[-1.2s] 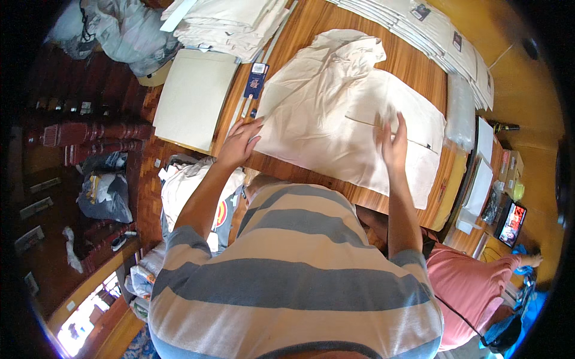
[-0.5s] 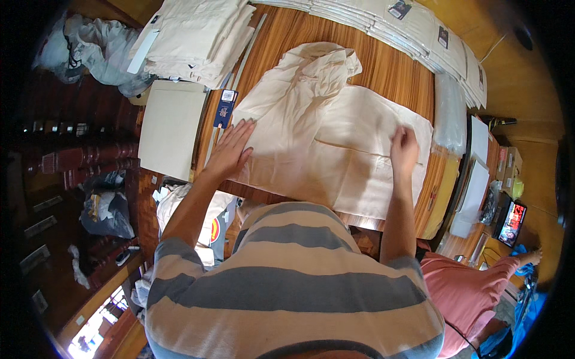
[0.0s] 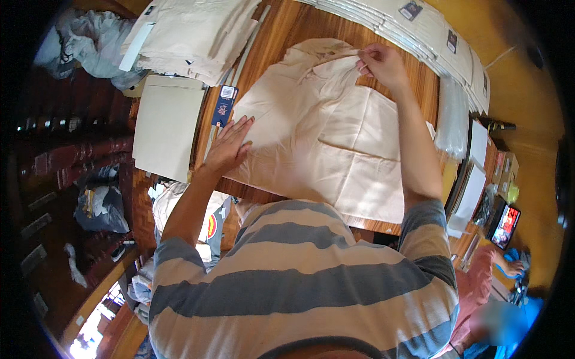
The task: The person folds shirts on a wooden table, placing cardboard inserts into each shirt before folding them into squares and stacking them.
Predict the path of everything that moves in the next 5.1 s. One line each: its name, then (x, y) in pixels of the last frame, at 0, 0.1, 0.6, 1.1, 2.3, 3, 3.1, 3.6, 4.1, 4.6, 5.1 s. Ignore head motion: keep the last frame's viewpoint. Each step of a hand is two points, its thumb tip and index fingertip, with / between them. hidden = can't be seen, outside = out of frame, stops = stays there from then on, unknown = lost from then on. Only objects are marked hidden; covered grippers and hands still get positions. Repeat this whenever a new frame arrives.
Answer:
cream long-sleeved shirt: (322, 144) (323, 144) (329, 148) (330, 145) (321, 175) (325, 175) (325, 175) (321, 174) (315, 174) (316, 185) (318, 176)
left hand: (248, 146)/(249, 120) (247, 147)/(249, 121) (238, 162)/(252, 127) (226, 157)/(238, 137) (231, 170)/(233, 155) (297, 197)/(313, 187) (303, 196)/(320, 185) (279, 177)/(279, 140) (262, 182)/(257, 140) (250, 181)/(249, 173) (259, 156)/(257, 140)
right hand: (360, 52)/(360, 56) (389, 86)/(388, 85) (386, 199)/(390, 192) (392, 216)/(400, 207) (400, 217)/(401, 205) (397, 227)/(397, 218) (400, 225)/(402, 216) (358, 129)/(361, 121) (351, 141)/(351, 126) (390, 205)/(391, 169) (376, 175)/(382, 170)

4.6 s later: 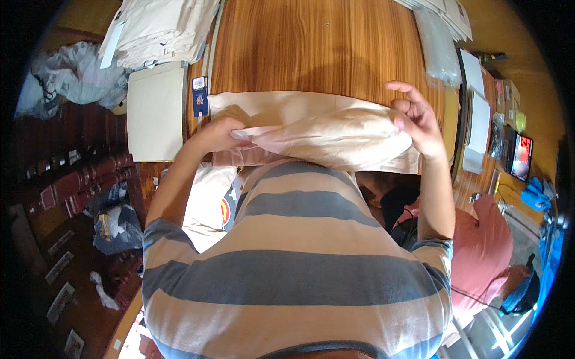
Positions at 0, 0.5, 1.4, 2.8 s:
cream long-sleeved shirt: (314, 130) (317, 127) (333, 83) (306, 71)
left hand: (248, 146)/(246, 139) (252, 118)/(247, 104) (279, 36)/(295, 19) (321, 96)/(324, 71)
right hand: (394, 122)/(384, 88) (376, 113)/(381, 107) (380, 146)/(394, 133) (330, 59)/(343, 50)

